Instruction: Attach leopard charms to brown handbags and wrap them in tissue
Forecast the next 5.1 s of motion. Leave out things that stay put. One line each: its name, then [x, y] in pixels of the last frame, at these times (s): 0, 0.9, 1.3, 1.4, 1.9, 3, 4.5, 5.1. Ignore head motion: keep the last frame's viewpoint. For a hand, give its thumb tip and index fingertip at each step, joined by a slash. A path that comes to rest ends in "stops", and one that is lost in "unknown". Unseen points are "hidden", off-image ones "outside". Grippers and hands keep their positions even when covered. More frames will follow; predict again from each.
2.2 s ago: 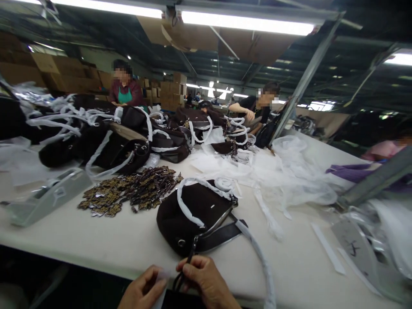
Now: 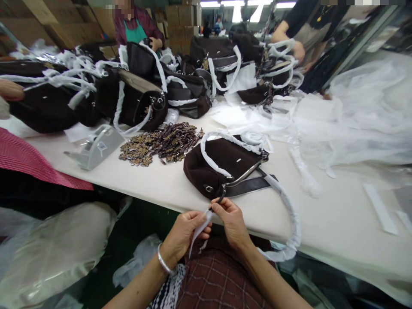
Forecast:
brown handbag with wrapped handles: [222, 166] [223, 166] [223, 165] [225, 164] [226, 164] [227, 162] [228, 160] [224, 161]
small white tissue strip: [202, 224] [204, 216] [205, 215] [207, 209] [198, 208] [210, 195] [213, 188] hidden
left hand: [208, 214]/[209, 219] [213, 207]/[213, 214] [213, 212]/[213, 202] [209, 212]/[211, 199] [209, 204]/[206, 197] [207, 197]/[207, 198] [216, 191]/[214, 188] [211, 183]/[213, 186]
right hand: [214, 204]/[214, 202] [216, 196]/[224, 203] [214, 193]/[221, 203] [213, 193]/[220, 203] [217, 202]/[213, 191] [227, 192]/[219, 187] [218, 189]/[217, 184] [215, 188]/[217, 184]

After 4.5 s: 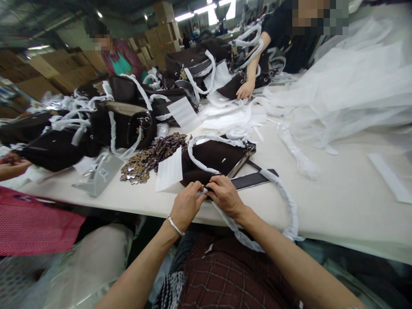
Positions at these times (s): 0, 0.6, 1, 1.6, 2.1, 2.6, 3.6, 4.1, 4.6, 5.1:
small white tissue strip: [203, 191] hidden hidden hidden hidden [210, 191] [210, 194] [208, 195] [206, 197] [213, 195]
left hand: [206, 194]/[204, 192] [202, 187]/[206, 189] [201, 190]/[209, 188] [205, 192]/[211, 193] [208, 191]/[210, 195] [201, 191]/[207, 191] [209, 195]/[208, 194] [209, 193]/[209, 194] [209, 203]/[207, 189] [210, 194]/[209, 194]
right hand: [209, 191]/[207, 187] [207, 191]/[208, 187] [216, 192]/[210, 186] [221, 192]/[216, 187] [213, 194]/[209, 192] [215, 192]/[212, 191] [214, 191]/[213, 193] [215, 193]/[213, 193] [213, 194]/[214, 195] [216, 193]/[218, 195]

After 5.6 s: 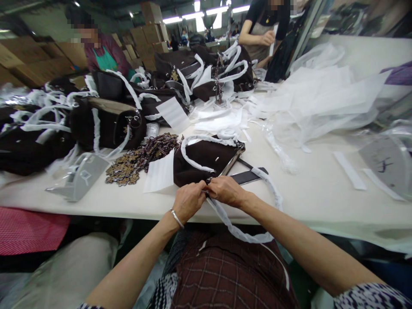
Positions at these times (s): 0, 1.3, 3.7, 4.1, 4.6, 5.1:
small white tissue strip: hidden [200, 193] [204, 192] [206, 194] [205, 196] [201, 209]
left hand: [201, 194]/[203, 191] [205, 190]/[199, 194] [207, 192]/[203, 198] [205, 194]/[202, 201] [205, 195]/[203, 202] [205, 198]/[204, 204]
right hand: [209, 189]/[211, 191] [206, 193]/[200, 189] [384, 182]/[374, 185] [206, 191]/[209, 197] [205, 198]/[207, 201] [205, 198]/[209, 201]

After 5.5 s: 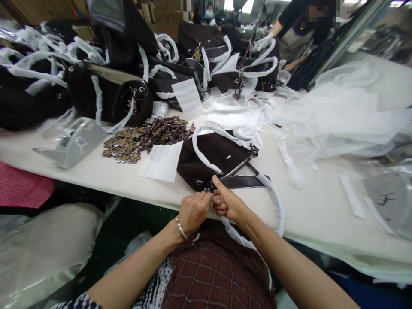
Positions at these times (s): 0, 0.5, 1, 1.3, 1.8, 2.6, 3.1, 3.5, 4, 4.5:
brown handbag with wrapped handles: [213, 159] [212, 159] [214, 157] [214, 157] [214, 160] [214, 160] [215, 160] [218, 156] [240, 145] [233, 197]
small white tissue strip: [210, 196] [209, 197] [208, 196] [205, 197] [200, 198] [206, 201] [209, 211] [203, 192] outside [286, 82]
left hand: [209, 199]/[208, 203] [205, 199]/[204, 204] [204, 199]/[203, 203] [207, 199]/[207, 201] [208, 192]/[205, 197] [207, 206]/[207, 206] [192, 212]/[193, 209] [201, 177]/[206, 173] [212, 78]/[213, 77] [233, 117]/[223, 116]
right hand: [214, 176]/[215, 196] [213, 189]/[214, 195] [213, 189]/[204, 188] [210, 187]/[207, 191] [210, 200]/[207, 192] [210, 187]/[207, 192] [221, 190]/[208, 201] [252, 260]/[237, 253] [269, 210]/[263, 197] [263, 120]/[248, 121]

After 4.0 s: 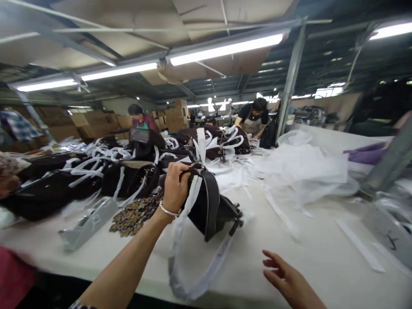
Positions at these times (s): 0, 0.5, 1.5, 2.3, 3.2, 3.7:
brown handbag with wrapped handles: [207, 204] [211, 248] [203, 238] [182, 245] [181, 233] [183, 250]
small white tissue strip: [202, 144] [222, 169] [219, 198] [201, 191] [192, 190] [182, 208]
left hand: [187, 172]/[187, 172] [204, 187]/[200, 186] [201, 201]/[205, 199] [176, 202]/[183, 199] [178, 206]/[181, 203] [177, 205]/[178, 203]
right hand: [265, 271]/[260, 256] [217, 187]/[215, 187] [210, 209]/[211, 209] [187, 206]/[191, 205] [184, 203]/[190, 207] [174, 230]/[175, 231]

